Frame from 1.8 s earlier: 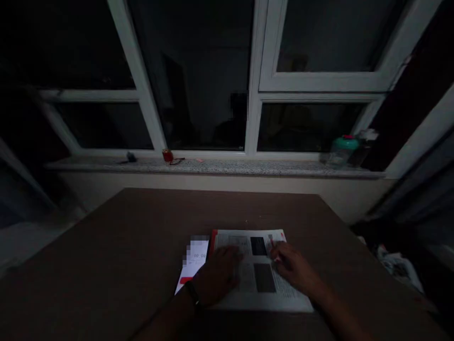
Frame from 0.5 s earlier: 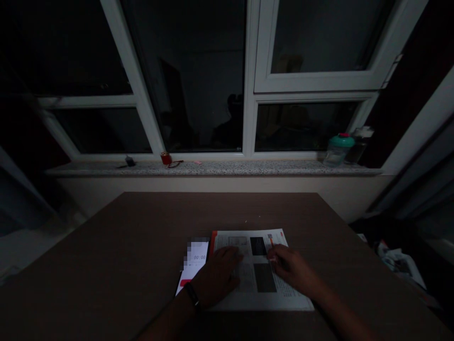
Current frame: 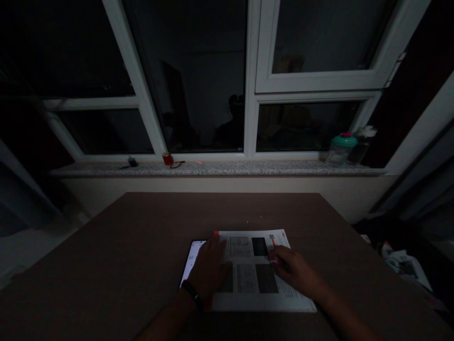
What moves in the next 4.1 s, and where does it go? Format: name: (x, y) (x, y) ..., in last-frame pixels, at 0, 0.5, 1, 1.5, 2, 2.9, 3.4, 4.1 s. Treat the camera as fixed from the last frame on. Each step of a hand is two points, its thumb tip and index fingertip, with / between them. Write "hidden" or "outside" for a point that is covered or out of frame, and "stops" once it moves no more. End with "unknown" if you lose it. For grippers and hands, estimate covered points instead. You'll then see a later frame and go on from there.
left hand: (226, 263)/(226, 243) (226, 262)/(223, 241) (226, 263)/(224, 241) (227, 263)/(225, 239) (226, 262)/(224, 238) (225, 258)/(225, 231) (232, 265)/(244, 243) (240, 282)/(255, 271)

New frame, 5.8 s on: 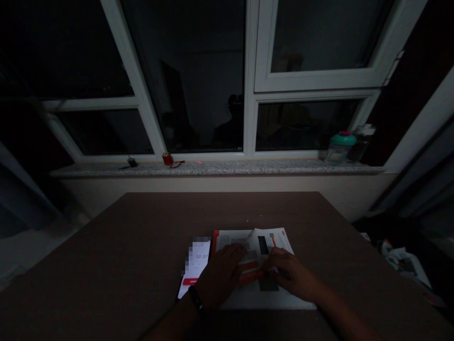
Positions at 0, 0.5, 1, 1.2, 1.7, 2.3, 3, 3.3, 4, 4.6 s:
left hand: (240, 266)/(251, 254) (235, 267)/(249, 251) (237, 267)/(250, 252) (238, 271)/(251, 254) (236, 274)/(253, 257) (245, 279)/(256, 261) (249, 276)/(251, 253) (238, 264)/(246, 251) (231, 265)/(244, 252) (230, 266)/(243, 252)
right hand: (270, 273)/(264, 274) (270, 273)/(265, 274) (273, 271)/(268, 275) (275, 273)/(269, 276) (277, 276)/(272, 280) (261, 269)/(250, 246) (254, 275)/(248, 240) (255, 278)/(249, 241) (257, 279)/(251, 241) (259, 282)/(252, 241)

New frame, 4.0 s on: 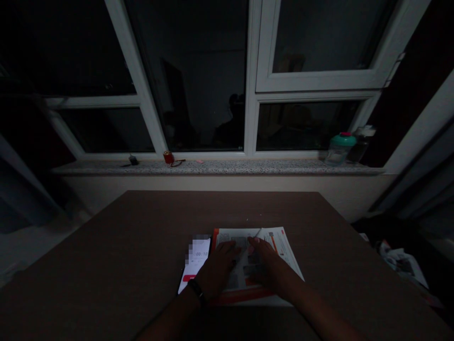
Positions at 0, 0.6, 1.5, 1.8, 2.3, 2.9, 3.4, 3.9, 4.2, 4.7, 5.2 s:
printed book page with orange border: (258, 270) (256, 271) (256, 274) (256, 275) (260, 279) (260, 279) (258, 280) (259, 282) (266, 286) (271, 288) (274, 288)
left hand: (231, 263)/(243, 251) (229, 264)/(242, 250) (227, 266)/(242, 250) (226, 265)/(242, 250) (228, 269)/(242, 252) (245, 278)/(249, 253) (245, 277)/(249, 253) (239, 264)/(245, 249) (237, 266)/(245, 250) (237, 267)/(245, 249) (250, 276)/(252, 253)
right hand: (257, 277)/(251, 240) (258, 280)/(252, 240) (263, 285)/(254, 242) (267, 290)/(257, 243) (273, 289)/(260, 244) (270, 277)/(257, 244) (255, 254)/(248, 233) (256, 258)/(249, 235) (264, 265)/(255, 238) (269, 272)/(259, 242) (271, 276)/(259, 238)

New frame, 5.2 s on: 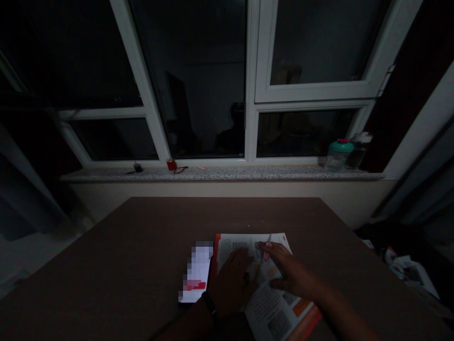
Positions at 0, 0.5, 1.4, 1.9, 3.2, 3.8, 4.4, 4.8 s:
printed book page with orange border: (278, 296) (281, 297) (294, 299) (295, 303) (314, 301) (318, 302) (315, 298) (323, 299)
small pink cutter: (266, 255) (257, 251) (270, 257) (271, 257) (281, 251) (283, 252) (280, 241) (284, 246)
left hand: (254, 284)/(255, 260) (262, 293)/(260, 261) (252, 282)/(259, 262) (276, 290)/(271, 256) (269, 282)/(268, 257) (288, 289)/(279, 257) stops
right hand: (275, 284)/(262, 245) (260, 262)/(253, 241) (276, 279)/(266, 250) (279, 278)/(268, 247) (282, 268)/(277, 245) (287, 272)/(280, 245) (277, 248)/(276, 231) (282, 258)/(279, 237)

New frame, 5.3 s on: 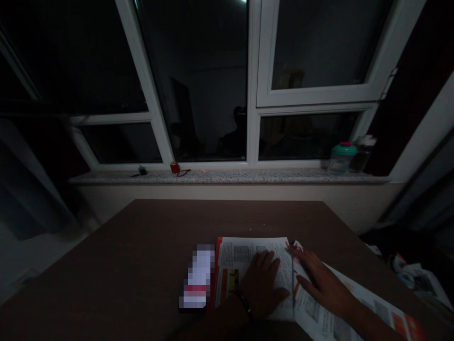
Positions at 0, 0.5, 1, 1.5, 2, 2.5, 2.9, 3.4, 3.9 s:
printed book page with orange border: (340, 307) (345, 310) (344, 305) (358, 313) (360, 315) (356, 303) (351, 301) (364, 313) (376, 321)
small pink cutter: (297, 257) (295, 256) (292, 245) (305, 252) (308, 254) (287, 228) (288, 234) (297, 242) (308, 250)
left hand: (291, 295)/(282, 262) (307, 299)/(293, 266) (306, 299)/(294, 261) (304, 297)/(293, 264) (318, 305)/(300, 268) (320, 310)/(300, 267) (318, 309)/(301, 267) (315, 304)/(300, 269) (313, 304)/(300, 268)
right hand: (298, 276)/(292, 248) (298, 276)/(291, 249) (289, 253)/(286, 235) (303, 261)/(300, 242) (307, 266)/(303, 245) (284, 236)/(283, 222) (285, 242)/(283, 228) (295, 250)/(291, 235) (306, 257)/(300, 243)

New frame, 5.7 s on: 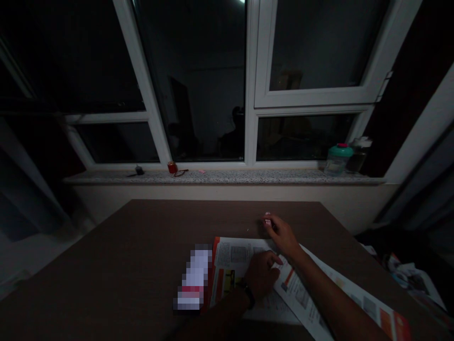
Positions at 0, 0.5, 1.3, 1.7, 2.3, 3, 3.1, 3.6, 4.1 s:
printed book page with orange border: (332, 302) (304, 289) (276, 275) (274, 274) (268, 275) (259, 269) (258, 270) (262, 266) (259, 262)
small pink cutter: (267, 222) (271, 250) hidden hidden hidden hidden hidden hidden hidden
left hand: (275, 273)/(281, 266) (253, 270)/(261, 267) (236, 298)/(245, 284) (231, 303)/(245, 283) (233, 296)/(245, 280) (239, 293)/(246, 280) (239, 294)/(247, 282) (245, 313)/(250, 274) (240, 299)/(248, 268)
right hand: (267, 224)/(262, 219) (273, 256)/(267, 250) (265, 276)/(253, 256) (271, 276)/(260, 257) (268, 282)/(256, 258) (270, 265)/(265, 255) (271, 266)/(265, 255) (272, 265)/(267, 252) (258, 280)/(254, 281)

